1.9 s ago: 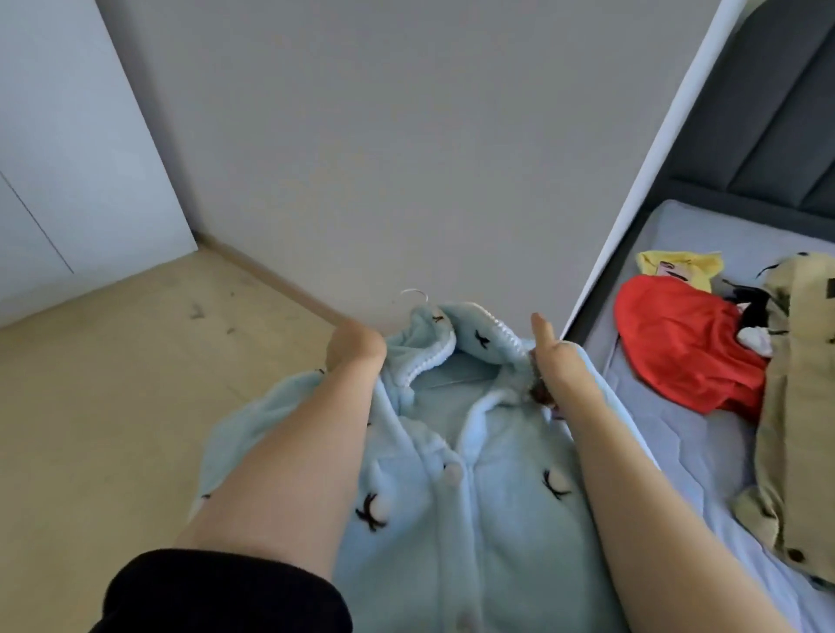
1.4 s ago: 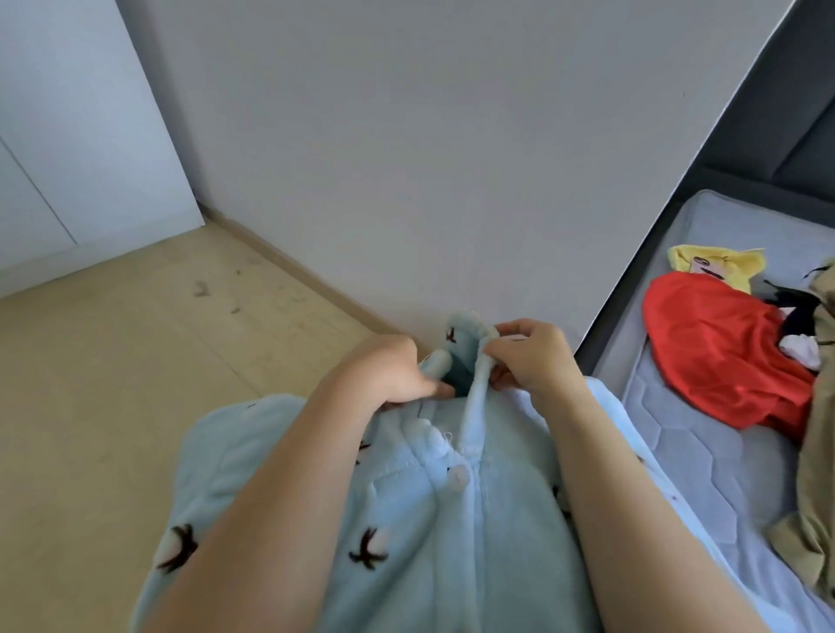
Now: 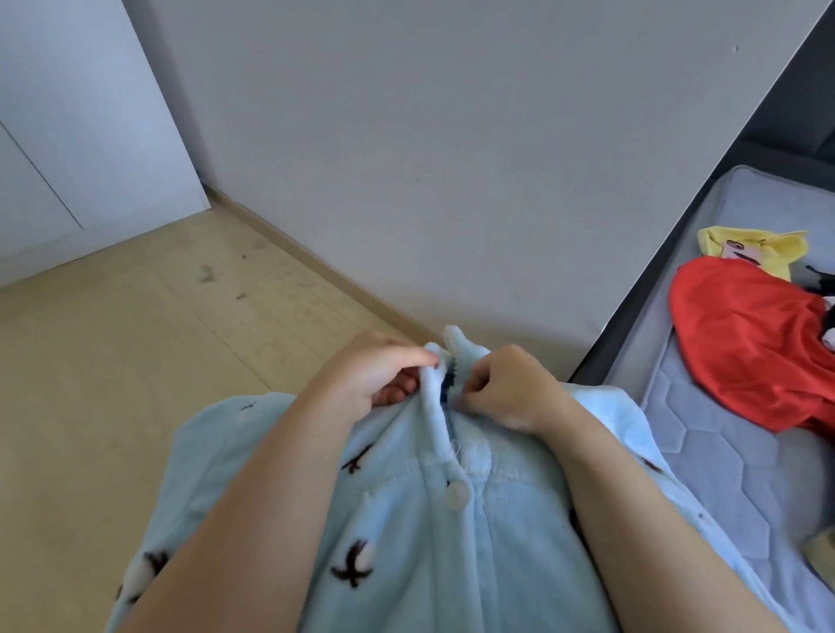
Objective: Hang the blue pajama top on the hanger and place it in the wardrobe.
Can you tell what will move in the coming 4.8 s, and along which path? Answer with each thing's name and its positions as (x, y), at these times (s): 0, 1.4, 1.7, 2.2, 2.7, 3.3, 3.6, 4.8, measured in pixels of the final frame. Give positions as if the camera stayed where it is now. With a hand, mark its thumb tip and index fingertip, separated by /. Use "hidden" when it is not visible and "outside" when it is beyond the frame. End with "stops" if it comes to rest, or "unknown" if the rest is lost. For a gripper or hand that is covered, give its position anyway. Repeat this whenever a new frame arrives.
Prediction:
light blue fleece pajama top: (450, 509) (447, 496) (445, 497) (449, 500) (448, 495) stops
left hand: (435, 363)/(432, 370) (426, 372)/(410, 392) (430, 364)/(435, 383) (433, 372)/(444, 376) (439, 378)/(445, 380) (442, 378)/(443, 380) (439, 372)/(446, 377) (438, 364)/(441, 373)
right hand: (455, 399)/(472, 411) (451, 373)/(452, 377) (445, 375)/(450, 376) (446, 387)/(429, 348) (443, 389)/(429, 362) (440, 393)/(452, 379) (470, 362)/(465, 368) (442, 381)/(466, 393)

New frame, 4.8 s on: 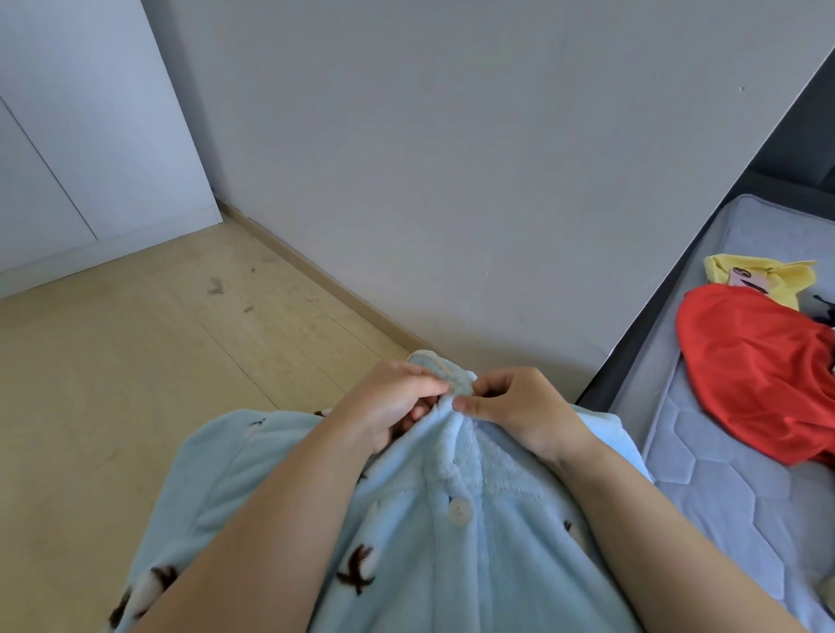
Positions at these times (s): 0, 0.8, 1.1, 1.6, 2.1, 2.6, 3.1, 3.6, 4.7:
light blue fleece pajama top: (457, 519) (458, 521) (457, 520) (454, 516) (432, 466) (371, 220) outside outside outside
white wire hanger: hidden hidden hidden hidden (424, 264) (351, 45) outside outside outside
left hand: (446, 387)/(449, 396) (451, 387)/(449, 397) (450, 387)/(450, 401) (446, 376)/(436, 407) (412, 321)/(381, 328) (339, 114)/(320, 122) outside outside outside
right hand: (450, 404)/(473, 417) (461, 402)/(475, 407) (467, 388)/(473, 400) (472, 402)/(485, 425) (498, 339)/(495, 328) (419, 121)/(414, 109) outside outside outside

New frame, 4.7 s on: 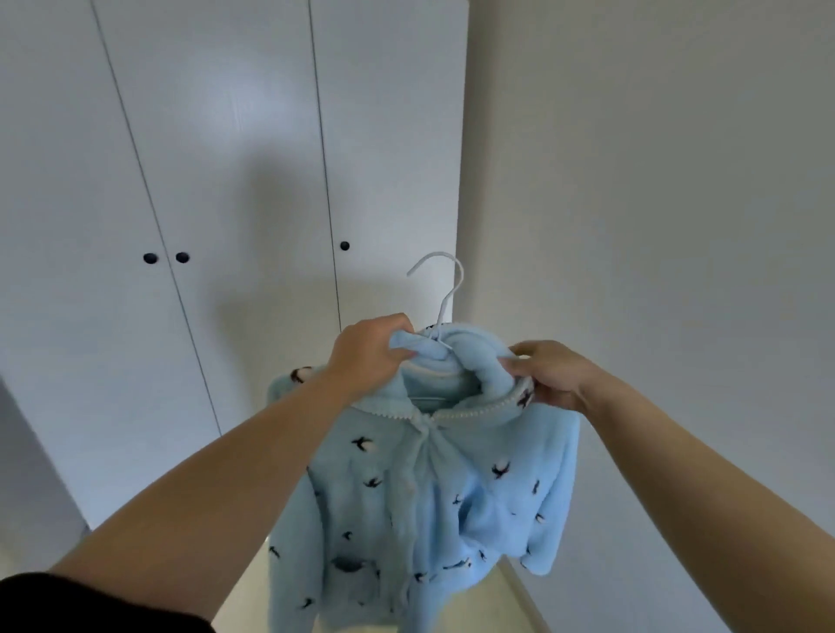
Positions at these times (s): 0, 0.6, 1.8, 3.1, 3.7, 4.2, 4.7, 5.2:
light blue fleece pajama top: (420, 483) (345, 436) (246, 392) (276, 399) (213, 458) (69, 495) (36, 471) (81, 402)
white wire hanger: (438, 326) (337, 266) (213, 249) (147, 256) (47, 322) outside outside outside
white wardrobe door with black knob: (78, 261) (78, 261) (78, 261) (33, 235) outside outside outside outside
left hand: (413, 348)/(407, 342) (318, 304)/(320, 303) (214, 284)/(211, 279) (142, 264)/(146, 271) outside outside outside (3, 311)/(13, 318)
right hand: (492, 363)/(491, 365) (373, 294)/(379, 297) (279, 281)/(278, 266) (250, 312)/(254, 309) (156, 360)/(158, 358) (9, 369)/(26, 378) outside (49, 291)/(46, 293)

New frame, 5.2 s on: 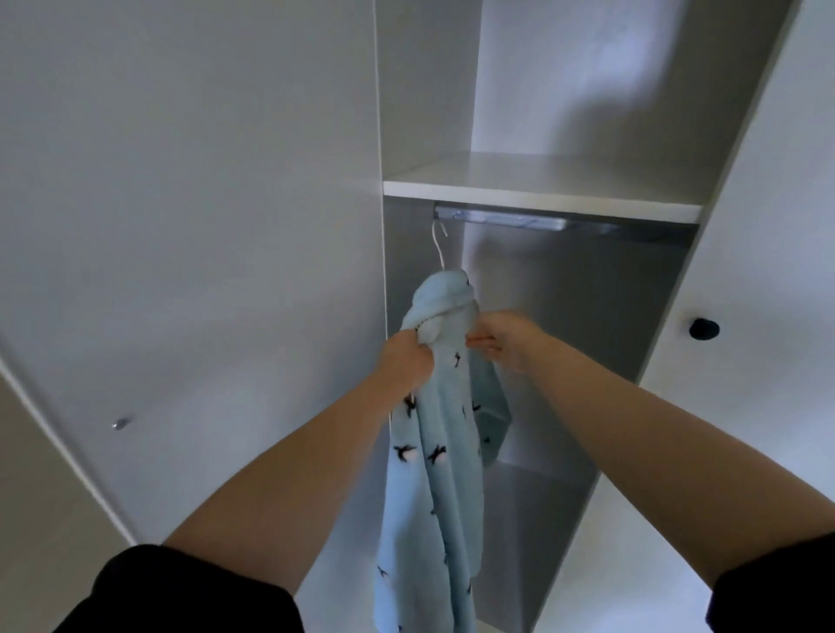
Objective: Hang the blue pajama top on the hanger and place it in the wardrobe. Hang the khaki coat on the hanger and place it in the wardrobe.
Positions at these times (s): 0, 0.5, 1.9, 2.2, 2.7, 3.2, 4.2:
light blue fleece pajama top: (437, 450) (445, 383) (519, 569) (519, 569) (519, 569) (519, 569) hidden
white wire hanger: (442, 264) (467, 215) (520, 305) hidden hidden hidden hidden
white wardrobe door with black knob: (763, 365) (763, 365) outside outside outside hidden hidden
left hand: (417, 344)/(421, 350) (446, 279)/(447, 284) outside outside outside unknown
right hand: (470, 325)/(466, 327) (574, 312)/(574, 300) outside unknown

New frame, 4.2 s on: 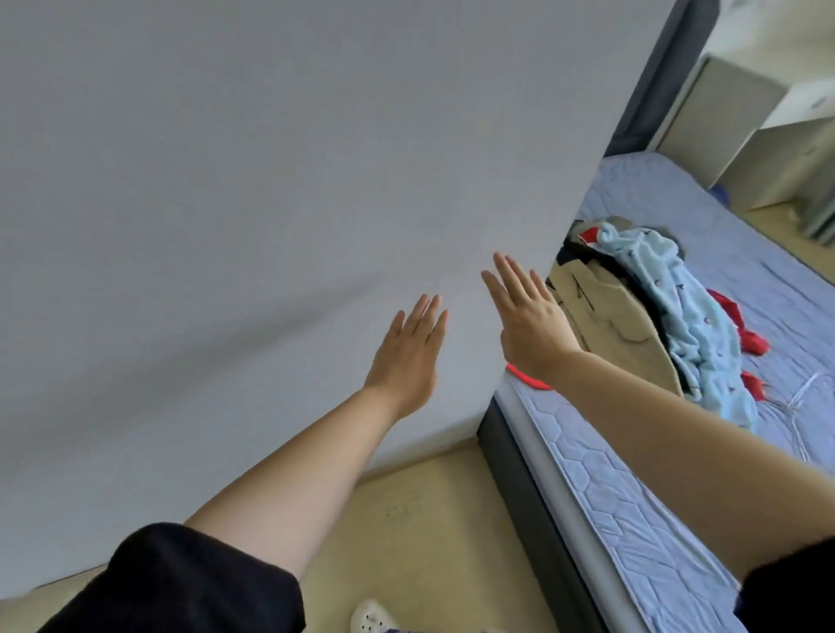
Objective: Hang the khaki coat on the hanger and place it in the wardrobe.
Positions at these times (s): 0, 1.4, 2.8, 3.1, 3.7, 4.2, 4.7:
khaki and black coat: (613, 320) (617, 338) (634, 442) (624, 440) (641, 446) (635, 449) (630, 449)
light blue fleece pajama pants: (691, 320) (691, 320) (691, 320) (691, 320) (691, 320) (691, 320) (717, 364)
left hand: (422, 350)/(441, 302) (589, 420)/(584, 403) (572, 412)/(583, 418) (571, 430)/(555, 412) (618, 441)/(623, 433) (564, 402)/(567, 399) (555, 400)/(555, 403)
right hand: (514, 321)/(491, 269) (632, 415)/(634, 408) (656, 468)/(649, 463) (653, 451)/(650, 445) (677, 395)/(661, 393) (644, 403)/(639, 410) (695, 401)/(693, 390)

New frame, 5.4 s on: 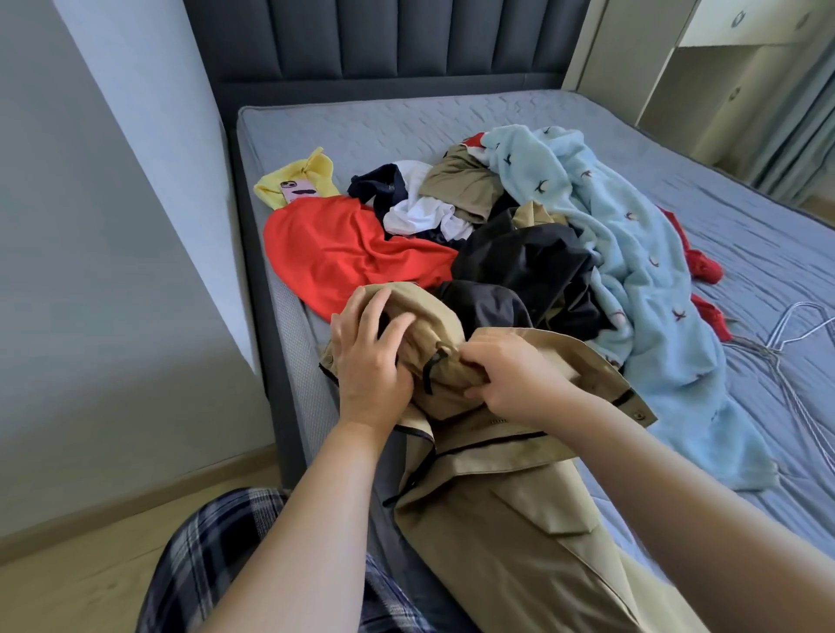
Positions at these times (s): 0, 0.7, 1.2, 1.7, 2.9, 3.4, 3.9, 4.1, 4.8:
khaki and black coat: (489, 437) (455, 421) (449, 409) (441, 398) hidden hidden hidden hidden hidden
left hand: (391, 348)/(408, 319) (336, 350)/(352, 335) (353, 344)/(361, 338) (273, 289)/(286, 276) unknown
right hand: (468, 391)/(472, 375) (441, 365)/(435, 355) (434, 375)/(438, 353) (420, 266)/(411, 265) unknown

